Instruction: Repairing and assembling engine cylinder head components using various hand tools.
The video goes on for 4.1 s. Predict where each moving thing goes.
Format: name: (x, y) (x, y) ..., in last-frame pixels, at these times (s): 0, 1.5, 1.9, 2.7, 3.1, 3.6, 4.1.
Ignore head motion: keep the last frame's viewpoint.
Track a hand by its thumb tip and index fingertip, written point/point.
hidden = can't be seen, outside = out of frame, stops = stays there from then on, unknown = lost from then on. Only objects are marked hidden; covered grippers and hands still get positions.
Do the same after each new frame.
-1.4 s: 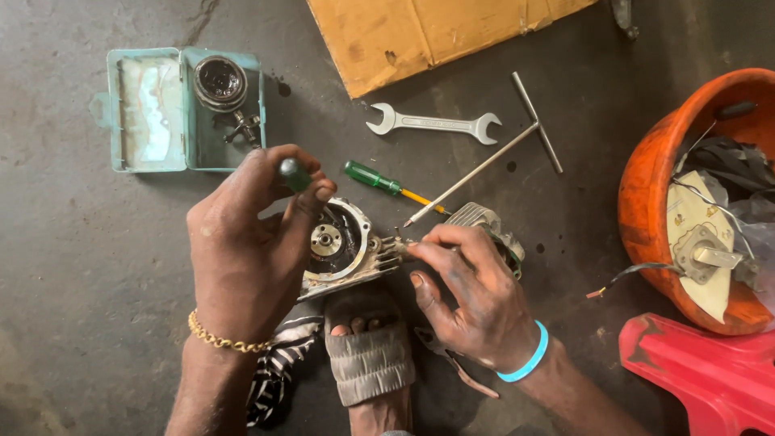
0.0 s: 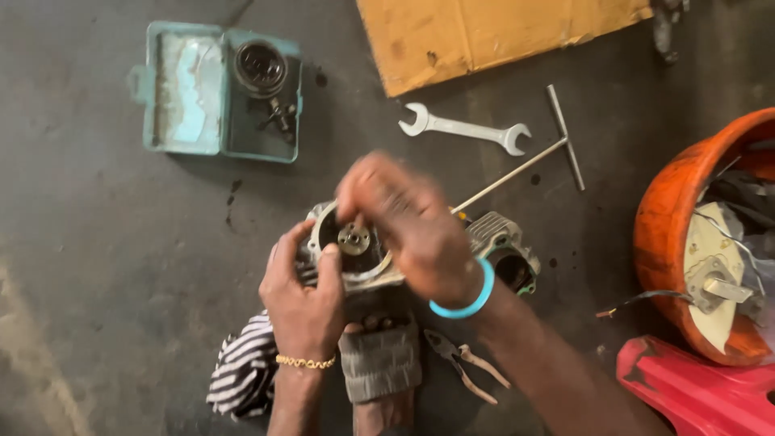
screwdriver with green handle and yellow shaft: (463, 216) (463, 216) (407, 201) (588, 243) (573, 227) (396, 266) (389, 282)
dark green screwdriver with thin steel shaft: (375, 206) (464, 272) (434, 328) stops
left hand: (333, 246)/(310, 218) (324, 256)/(308, 223) (318, 258)/(306, 226) (495, 294)/(471, 285) (363, 267)/(374, 248) (294, 266)/(287, 251) (326, 264)/(329, 258)
right hand: (385, 166)/(361, 197) (486, 288)/(501, 282) (428, 215)/(430, 212) (686, 184)/(618, 201) (582, 217)/(575, 178) (492, 246)/(484, 221) (466, 250)/(448, 289)

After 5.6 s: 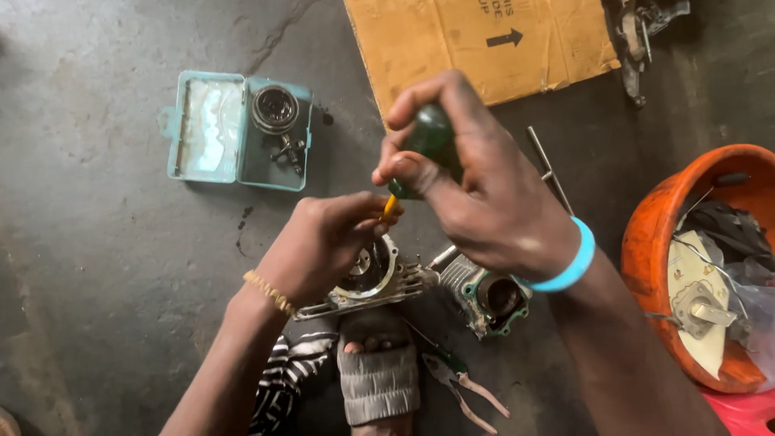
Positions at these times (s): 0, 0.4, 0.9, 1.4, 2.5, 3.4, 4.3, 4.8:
screwdriver with green handle and yellow shaft: (396, 191) (390, 188) (389, 190) (386, 189) (381, 189) (386, 190) (385, 194) (374, 187)
left hand: (381, 225)/(392, 209) (380, 215)/(389, 203) (362, 227)/(386, 214) (362, 229)/(381, 215) (370, 215)/(381, 210) (369, 212)/(382, 205) (360, 227)/(379, 203) (355, 224)/(371, 196)
right hand: (390, 157)/(404, 130) (378, 160)/(380, 112) (378, 156)/(400, 113) (369, 154)/(395, 110) (393, 109)/(393, 136) (423, 103)/(399, 131) (414, 125)/(389, 122) (381, 109)/(379, 146)

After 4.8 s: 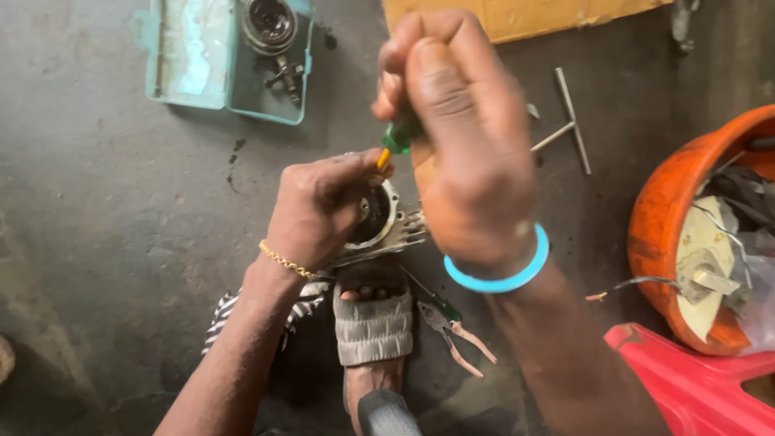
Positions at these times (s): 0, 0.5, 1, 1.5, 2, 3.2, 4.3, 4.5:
screwdriver with green handle and yellow shaft: (390, 148) (397, 143) (390, 142) (390, 152) (393, 155) (373, 150) (365, 170) (408, 132)
left hand: (361, 185)/(383, 153) (375, 182)/(386, 156) (376, 177)/(383, 159) (376, 185)/(385, 165) (370, 189)/(383, 169) (374, 181)/(382, 165) (378, 200)/(380, 188) (394, 197)/(393, 181)
right hand: (415, 46)/(405, 100) (428, 96)/(419, 154) (454, 15)/(440, 102) (400, 35)/(407, 137) (399, 64)/(414, 154) (437, 69)/(468, 144) (421, 112)/(421, 193) (571, 143)/(534, 150)

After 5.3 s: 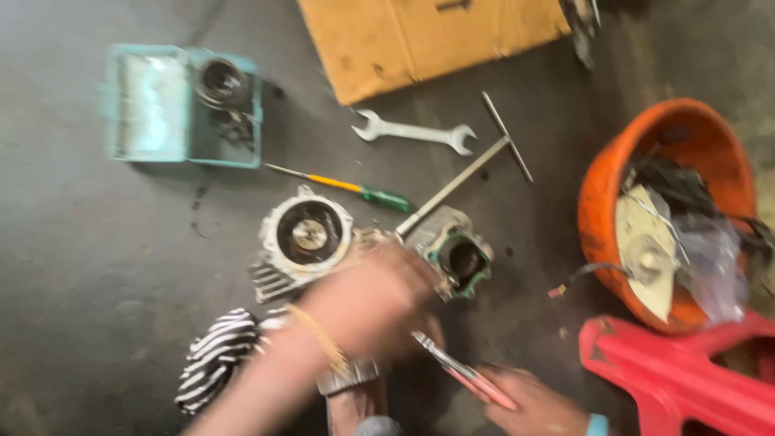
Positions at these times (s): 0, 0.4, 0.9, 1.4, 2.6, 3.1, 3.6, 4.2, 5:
pliers with pink handles: (466, 373) (481, 246) (360, 138) (294, 157) (266, 141) (253, 146) (247, 148) (301, 97) (251, 153)
left hand: (417, 328)/(428, 289) (420, 281)/(436, 224) (314, 236)/(302, 195) (314, 238)/(297, 210) (314, 236)/(290, 174) (309, 235)/(288, 174) (305, 234)/(286, 173) (319, 250)/(302, 186) (318, 245)/(302, 181)
right hand: (493, 409)/(489, 397) (492, 247)/(509, 184) (416, 104)/(378, 96) (342, 182)/(290, 134) (321, 162)/(309, 113) (318, 167)/(302, 118) (313, 151)/(290, 105) (380, 100)/(385, 55) (339, 185)/(294, 123)

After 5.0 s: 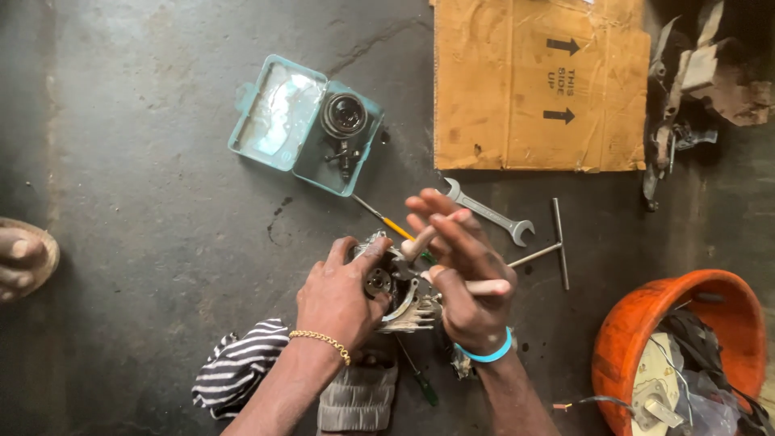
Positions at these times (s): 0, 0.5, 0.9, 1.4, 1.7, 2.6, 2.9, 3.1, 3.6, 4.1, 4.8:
pliers with pink handles: (436, 258) (436, 257) (430, 250) (432, 249) (418, 261) (522, 189) (502, 239) (459, 226) (430, 248) (430, 243) (422, 256)
left hand: (381, 301)/(387, 238) (382, 298)/(385, 235) (380, 296)/(384, 234) (393, 292)/(380, 228) (385, 289)/(381, 232) (376, 283)/(372, 230) (386, 294)/(383, 236) (388, 291)/(383, 232) (389, 285)/(382, 227) (389, 284)/(382, 226) (388, 290)/(380, 233)
right hand: (439, 269)/(439, 216) (440, 276)/(442, 201) (434, 270)/(431, 191) (408, 236)/(431, 200) (397, 270)/(406, 222) (445, 278)/(467, 235) (511, 231)/(572, 179) (464, 238)/(471, 217) (435, 270)/(434, 202) (426, 259)/(438, 197) (418, 278)/(404, 224)

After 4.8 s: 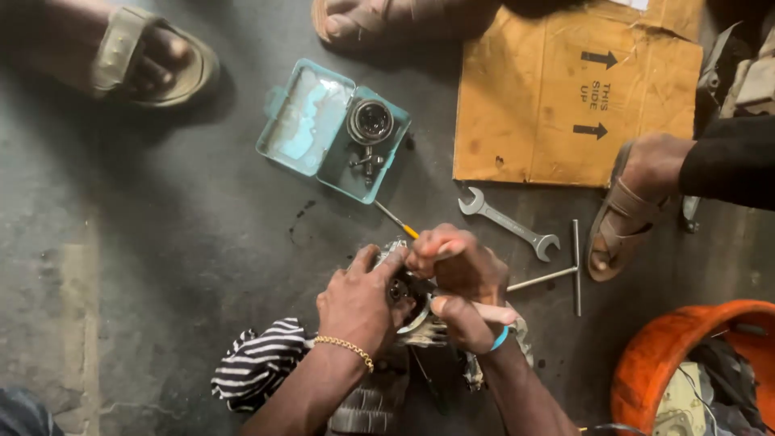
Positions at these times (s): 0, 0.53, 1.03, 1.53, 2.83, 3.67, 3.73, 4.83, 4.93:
pliers with pink handles: (451, 282) (474, 290) (525, 257) (462, 281) (452, 274) (440, 267) (441, 264) (434, 301) (475, 292)
right hand: (444, 304)/(435, 247) (457, 306)/(466, 279) (544, 249)/(543, 236) (461, 293)/(468, 251) (452, 292)/(444, 236) (429, 275)/(436, 228) (426, 264)/(445, 207) (431, 305)/(445, 271) (419, 332)/(434, 309)

